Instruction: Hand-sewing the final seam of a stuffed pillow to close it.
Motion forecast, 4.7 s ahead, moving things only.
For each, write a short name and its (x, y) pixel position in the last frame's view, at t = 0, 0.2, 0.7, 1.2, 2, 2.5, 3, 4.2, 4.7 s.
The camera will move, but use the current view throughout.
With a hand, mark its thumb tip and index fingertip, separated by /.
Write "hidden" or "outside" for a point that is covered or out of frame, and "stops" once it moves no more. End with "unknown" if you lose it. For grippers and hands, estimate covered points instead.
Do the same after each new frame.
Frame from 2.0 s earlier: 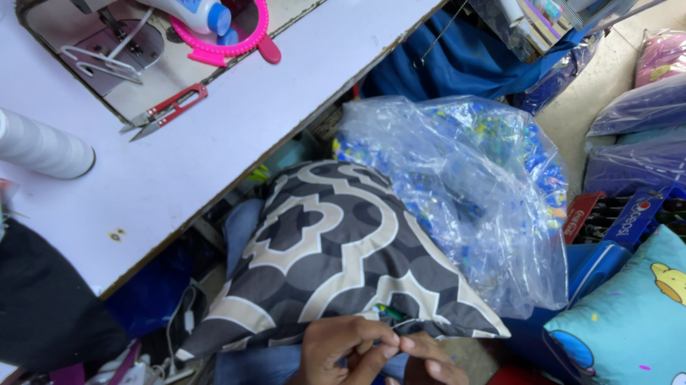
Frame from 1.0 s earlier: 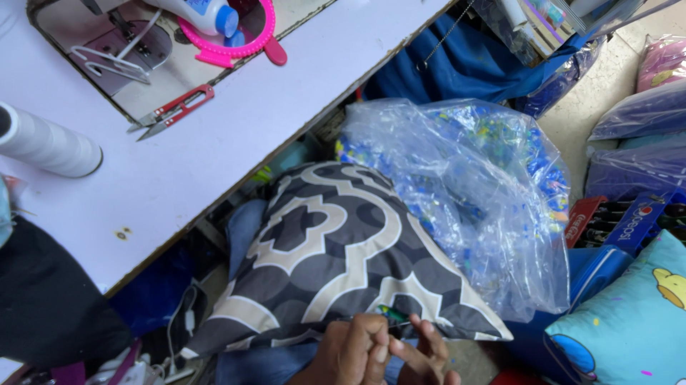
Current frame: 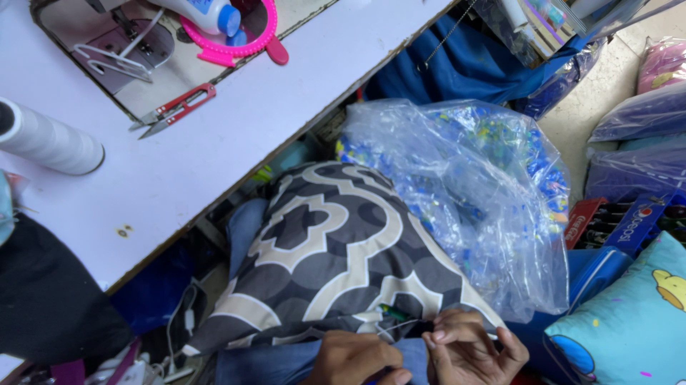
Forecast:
sewing needle with white thread: (420, 338) (416, 343) (404, 346) (392, 332) (389, 342) (388, 332) (387, 330) (366, 345) (360, 340)
left hand: (410, 369)/(396, 369) (408, 365)/(395, 365) (406, 357)/(400, 358) (392, 331)/(389, 328) (383, 344)/(397, 339) (382, 336)/(385, 333) (379, 338)/(384, 329) (362, 342)/(359, 343) (357, 341)/(355, 341)
right hand: (430, 336)/(503, 333) (421, 346)/(493, 335) (411, 361)/(464, 339) (385, 375)/(445, 326) (405, 362)/(408, 367) (436, 363)/(391, 336) (429, 361)/(390, 333) (360, 349)/(344, 363) (350, 352)/(342, 379)

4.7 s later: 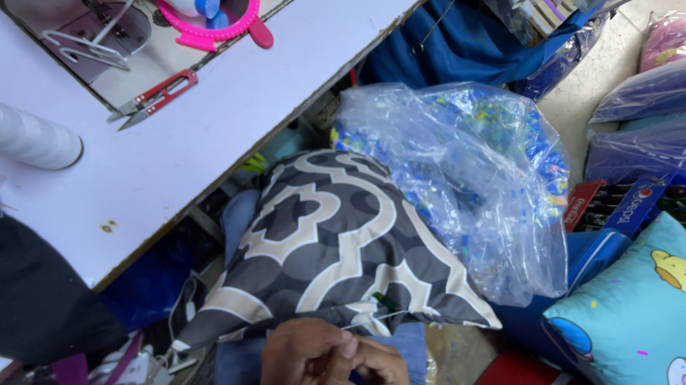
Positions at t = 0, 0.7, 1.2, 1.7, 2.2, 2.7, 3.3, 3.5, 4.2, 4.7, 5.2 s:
gray and cream patterned pillow: (330, 247) (330, 247) (330, 247) (327, 246) (322, 245) (318, 241) stops
sewing needle with white thread: (352, 335) (375, 334) (424, 353) (467, 316) (565, 347) (420, 316) (409, 312) (408, 311) (404, 309) stops
left hand: (347, 337)/(346, 337) (380, 353)/(382, 343) (396, 336)/(392, 337) (378, 325)/(395, 317) (411, 337)/(393, 323) (392, 318)/(388, 319) (385, 316)/(387, 302) stops
right hand: (343, 347)/(336, 374) (373, 357)/(346, 373) (432, 360)/(440, 354) (507, 311)/(504, 306) outside (432, 321)/(430, 315) (427, 319)/(423, 313) (425, 319)/(420, 312) (421, 320)/(415, 312) (420, 309)/(412, 302) (421, 309)/(412, 306)

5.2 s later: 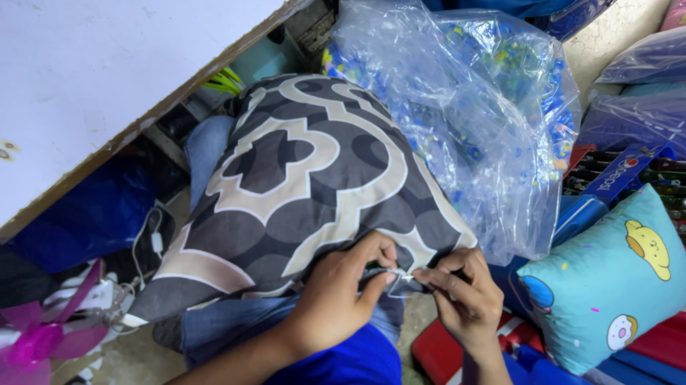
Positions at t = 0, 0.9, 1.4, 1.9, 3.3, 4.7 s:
gray and cream patterned pillow: (317, 188) (316, 189) (317, 189) (320, 192) (326, 198) (330, 196)
sewing needle with white thread: (404, 274) (409, 283) (382, 299) (511, 367) (343, 319) (403, 335)
left hand: (387, 276)/(392, 262) (387, 283)/(387, 262) (384, 289)/(387, 266) (392, 284)/(399, 287) (385, 329)/(395, 335) (387, 380)/(386, 380)
right hand: (428, 275)/(417, 271) (426, 285)/(422, 278) (382, 309)/(385, 298) outside (471, 356)/(449, 343) (451, 319)/(444, 329)

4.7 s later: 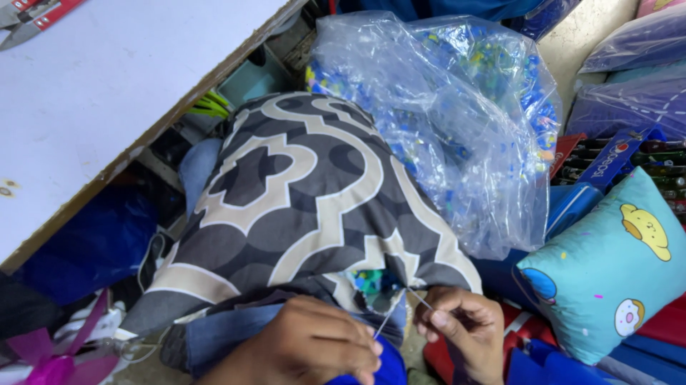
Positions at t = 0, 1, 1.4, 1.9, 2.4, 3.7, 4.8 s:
gray and cream patterned pillow: (303, 203) (328, 206) (331, 205) (331, 206) (326, 202) (322, 204) (319, 203)
sewing needle with white thread: (381, 327) (291, 299) (256, 290) (250, 295) (368, 367) (428, 285) (415, 281)
left hand: (365, 370)/(369, 372) (235, 283)/(258, 290) (202, 279)/(223, 292) (198, 293)/(217, 306) (391, 382)/(400, 342) (320, 267)/(320, 245) (309, 262)/(308, 241)
right hand: (435, 312)/(430, 322) (550, 289)/(499, 279) (557, 286)/(502, 284) (563, 281)/(509, 281) (486, 378)/(484, 360) (439, 285)/(448, 293) (424, 287)/(436, 297)

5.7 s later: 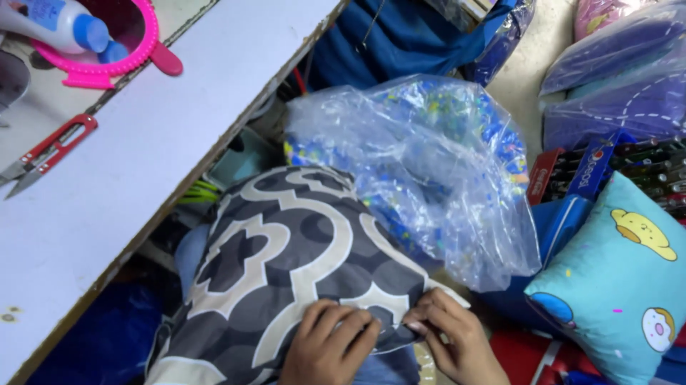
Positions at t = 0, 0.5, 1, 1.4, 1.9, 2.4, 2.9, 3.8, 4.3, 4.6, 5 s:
gray and cream patterned pillow: (292, 273) (292, 269) (294, 266) (294, 265) (294, 265) (297, 272) (299, 272) (306, 266) stops
sewing needle with white thread: (405, 326) (399, 329) (395, 331) (393, 332) (381, 337) (365, 350) (355, 332) (301, 332) (290, 350) outside outside
left hand: (379, 326)/(378, 329) (365, 330)/(366, 333) (356, 330)/(362, 328) (359, 338)/(361, 333) (357, 328)/(365, 331) (360, 361)/(361, 366) (323, 333)/(332, 340) (276, 333)/(291, 335) (269, 352)/(282, 354) outside outside
right hand: (414, 322)/(405, 319) (411, 326)/(402, 323) (411, 325)/(398, 323) (406, 327)/(399, 326) (394, 331)/(389, 331) (371, 363)/(365, 350) (468, 347)/(458, 315) (522, 320)/(480, 321) (522, 313)/(478, 317) (456, 319)/(471, 337) outside

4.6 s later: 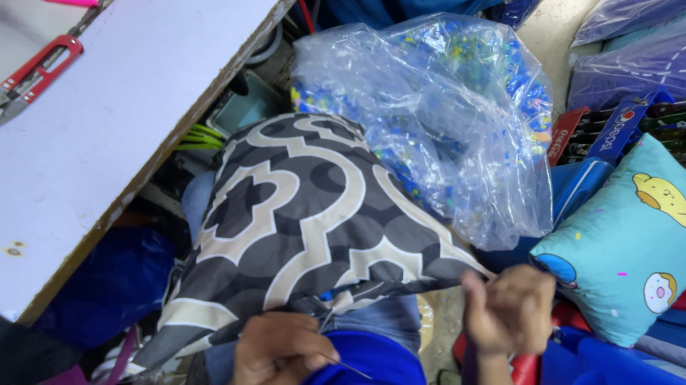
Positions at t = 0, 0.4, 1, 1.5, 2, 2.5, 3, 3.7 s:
sewing needle with white thread: (352, 369) (404, 380) (488, 314) (391, 283) (390, 282) (379, 281) (379, 283) (376, 286)
left hand: (326, 362)/(336, 357) (393, 378)/(389, 373) (368, 301)/(360, 281) (357, 287)/(354, 285) (353, 285)/(354, 280) (354, 285)/(349, 279) (359, 288)/(349, 284) (353, 286)/(353, 277)
right hand: (467, 281)/(481, 300) (405, 383)/(396, 375) (521, 360)/(510, 337) (417, 289)/(407, 281) (415, 288)/(407, 282) (404, 290)/(398, 276) (404, 286)/(395, 277) (404, 279)/(392, 277)

